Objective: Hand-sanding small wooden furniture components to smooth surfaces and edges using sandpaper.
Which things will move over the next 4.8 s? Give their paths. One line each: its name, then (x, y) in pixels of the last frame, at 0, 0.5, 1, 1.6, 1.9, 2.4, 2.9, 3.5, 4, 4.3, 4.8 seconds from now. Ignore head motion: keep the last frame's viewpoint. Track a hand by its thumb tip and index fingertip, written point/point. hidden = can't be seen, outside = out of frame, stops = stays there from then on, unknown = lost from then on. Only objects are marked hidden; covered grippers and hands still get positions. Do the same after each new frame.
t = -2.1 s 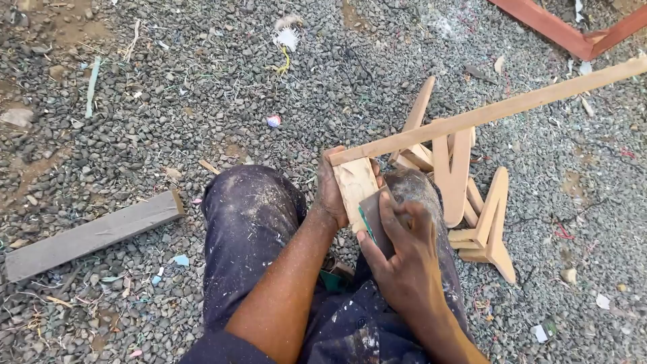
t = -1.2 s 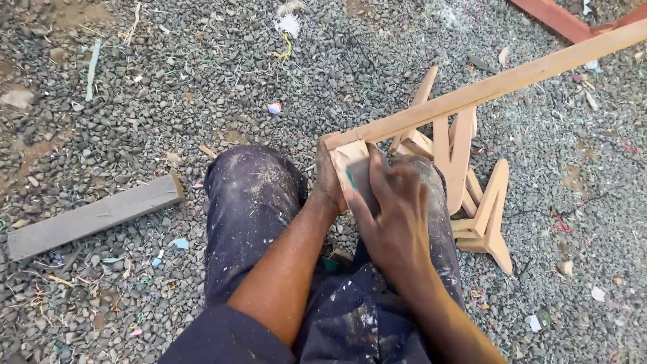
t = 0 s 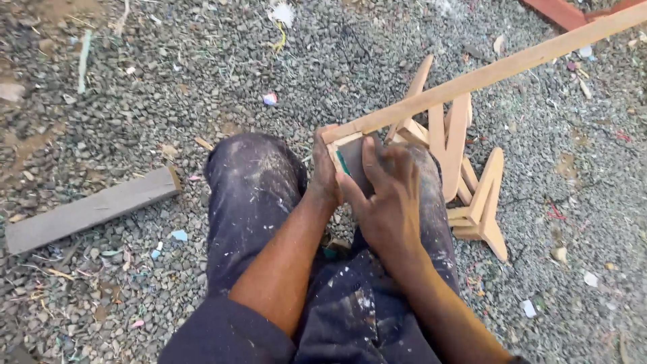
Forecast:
wooden furniture piece with long slat and short blocks: (349, 133) (346, 151) (348, 151) (352, 156) (368, 166) (363, 156) (362, 157) (362, 163) (359, 158) (358, 164) (367, 161)
folded gray sandpaper with green backing: (353, 163) (372, 177) (360, 182) (374, 207) (392, 222) (404, 221) (398, 215) (386, 221) (370, 188) (378, 210) (374, 204)
left hand: (326, 133)/(363, 146) (319, 132)/(365, 145) (329, 134)/(367, 134) (328, 131)/(365, 142) (345, 143)/(362, 150) (327, 138)/(351, 140) (336, 138)/(356, 141) (340, 136)/(375, 150) (330, 138)/(357, 148) (336, 142)/(365, 148) (344, 140)/(369, 148)
right hand: (335, 178)/(364, 141) (366, 197)/(375, 162) (341, 200)/(368, 157) (354, 225)/(378, 184) (378, 241)/(393, 204) (402, 224)/(424, 191) (378, 227)/(408, 185) (371, 229)/(389, 204) (357, 185)/(380, 162) (366, 223)/(381, 196) (360, 215)/(386, 183)

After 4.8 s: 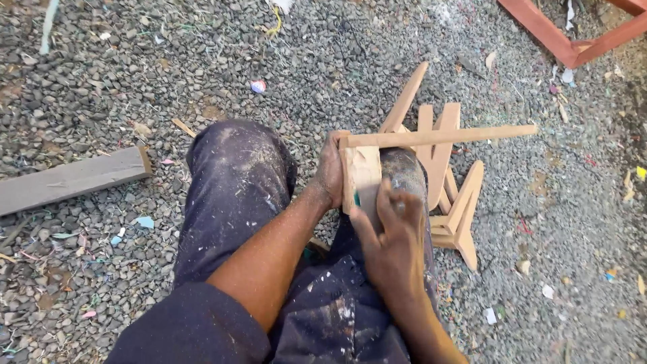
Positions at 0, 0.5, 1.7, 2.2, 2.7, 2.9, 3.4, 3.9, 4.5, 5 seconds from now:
wooden furniture piece with long slat and short blocks: (362, 159) (373, 163) (372, 159) (367, 155) (366, 154) (366, 153) (370, 152) stops
folded gray sandpaper with green backing: (368, 204) (398, 219) (400, 199) (394, 185) (388, 196) (397, 170) (404, 168) (408, 164) (403, 182) (408, 163)
left hand: (342, 133)/(365, 145) (355, 129)/(378, 143) (354, 123)/(370, 143) (347, 115)/(369, 146) (338, 113)/(365, 144) (342, 114)/(366, 144) (343, 114)/(369, 139) (351, 112)/(377, 141) (350, 118)/(370, 141) (357, 112)/(376, 135)
right hand: (353, 214)/(382, 184) (384, 220)/(419, 192) (376, 201)/(408, 162) (369, 185)/(401, 158) (362, 196)/(396, 160) (372, 164)/(410, 137) (385, 157)/(420, 141) (387, 151)/(424, 145) (378, 173)/(418, 162) (383, 150)/(419, 141)

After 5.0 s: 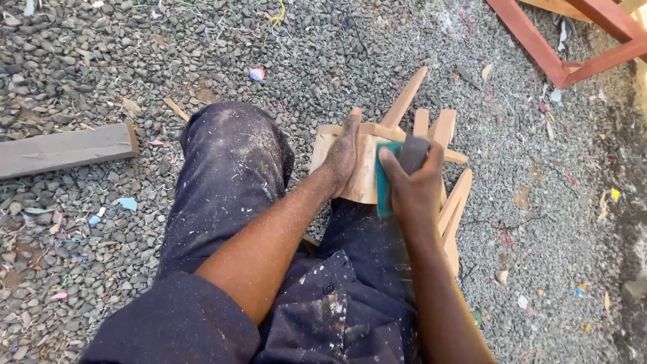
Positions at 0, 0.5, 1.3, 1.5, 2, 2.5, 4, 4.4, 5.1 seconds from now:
wooden furniture piece with long slat and short blocks: (367, 150) (344, 136) (341, 136) (380, 155) (370, 150) (371, 153) (379, 162) (381, 162) (378, 158)
folded gray sandpaper with green backing: (402, 163) (403, 164) (406, 158) (395, 196) (402, 163) (404, 164) (371, 222) (383, 222) (369, 218)
left hand: (354, 108)/(371, 134) (386, 105)/(384, 126) (390, 105)/(387, 128) (380, 105)/(378, 128) (365, 102)/(371, 125) (368, 105)/(374, 129) (399, 129)/(395, 137) (404, 130)/(396, 137) (403, 125)/(391, 135)
right hand: (379, 147)/(414, 142) (380, 146)/(427, 134) (380, 147)/(433, 124) (367, 197)/(412, 162) (380, 152)/(418, 133) (379, 156)/(416, 134) (376, 224)/(364, 207) (380, 221)/(375, 206) (373, 220)/(362, 203)

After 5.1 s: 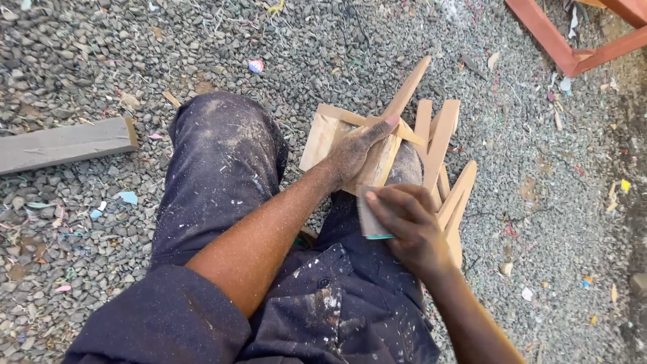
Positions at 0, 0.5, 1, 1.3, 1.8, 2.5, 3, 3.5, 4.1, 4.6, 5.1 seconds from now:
folded gray sandpaper with green backing: (373, 214) (375, 218) (384, 216) (381, 217) (408, 217) (403, 215) (373, 223) (415, 200) (400, 208) (406, 198) (383, 204)
left hand: (408, 119)/(396, 129) (406, 124)/(398, 135) (407, 128)/(393, 132) (411, 123)/(400, 132) (412, 128)/(396, 131) (401, 128)/(396, 135) (415, 124)/(399, 133) (417, 123)/(394, 131) (378, 110)/(384, 127) (375, 117)/(385, 130) (387, 121)/(381, 131)
right hand: (376, 216)/(366, 199) (382, 214)/(369, 202) (387, 221)/(376, 202) (382, 221)/(374, 204) (408, 216)/(401, 202) (404, 216)/(398, 198) (385, 214)/(369, 203) (436, 197)/(413, 186) (390, 226)/(402, 175) (396, 208)/(408, 170) (376, 224)/(378, 192)

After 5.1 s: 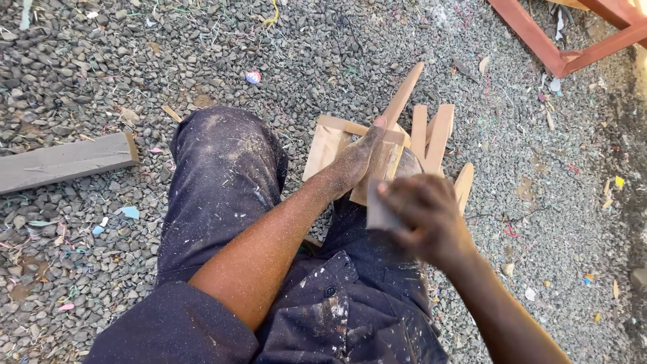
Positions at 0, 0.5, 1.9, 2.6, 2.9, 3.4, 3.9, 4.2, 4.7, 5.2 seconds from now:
folded gray sandpaper with green backing: (382, 207) (378, 226) (387, 204) (395, 192) (400, 206) (421, 201) (405, 197) (403, 210) stops
left hand: (383, 125)/(378, 135) (376, 125)/(383, 137) (383, 119)/(382, 136) (378, 119)/(378, 133) (383, 116)/(380, 133) (396, 132)/(386, 137) (405, 178)/(390, 153) (386, 177)/(382, 153) (381, 141)/(383, 141) (385, 142)/(385, 141)
right hand: (377, 227)/(377, 196) (374, 240)/(368, 216) (392, 222)/(379, 193) (388, 206)/(390, 176) (390, 220)/(400, 190) (441, 201)/(433, 172) (396, 204)/(421, 175) (381, 223)/(397, 187) (380, 204)/(393, 194) (378, 201)/(391, 193)

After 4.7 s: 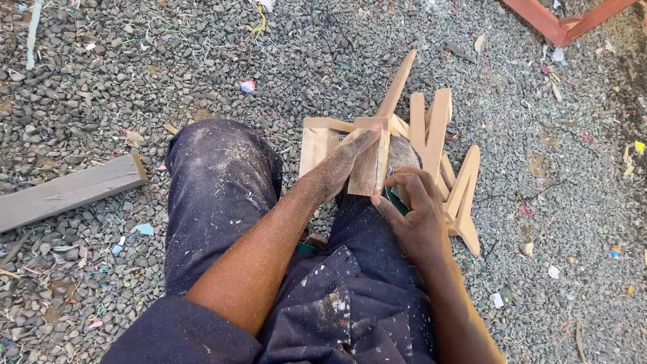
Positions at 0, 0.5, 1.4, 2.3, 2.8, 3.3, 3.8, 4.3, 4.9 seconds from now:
folded gray sandpaper with green backing: (396, 201) (395, 201) hidden hidden hidden hidden hidden hidden (403, 184)
right hand: (374, 197)/(386, 186) (371, 195)/(385, 184) (387, 191)/(382, 179) (380, 194)/(381, 193) (386, 183)/(386, 182) (389, 177)/(389, 182) (389, 177)/(386, 168) (387, 179)/(386, 179) (379, 189)/(404, 157)

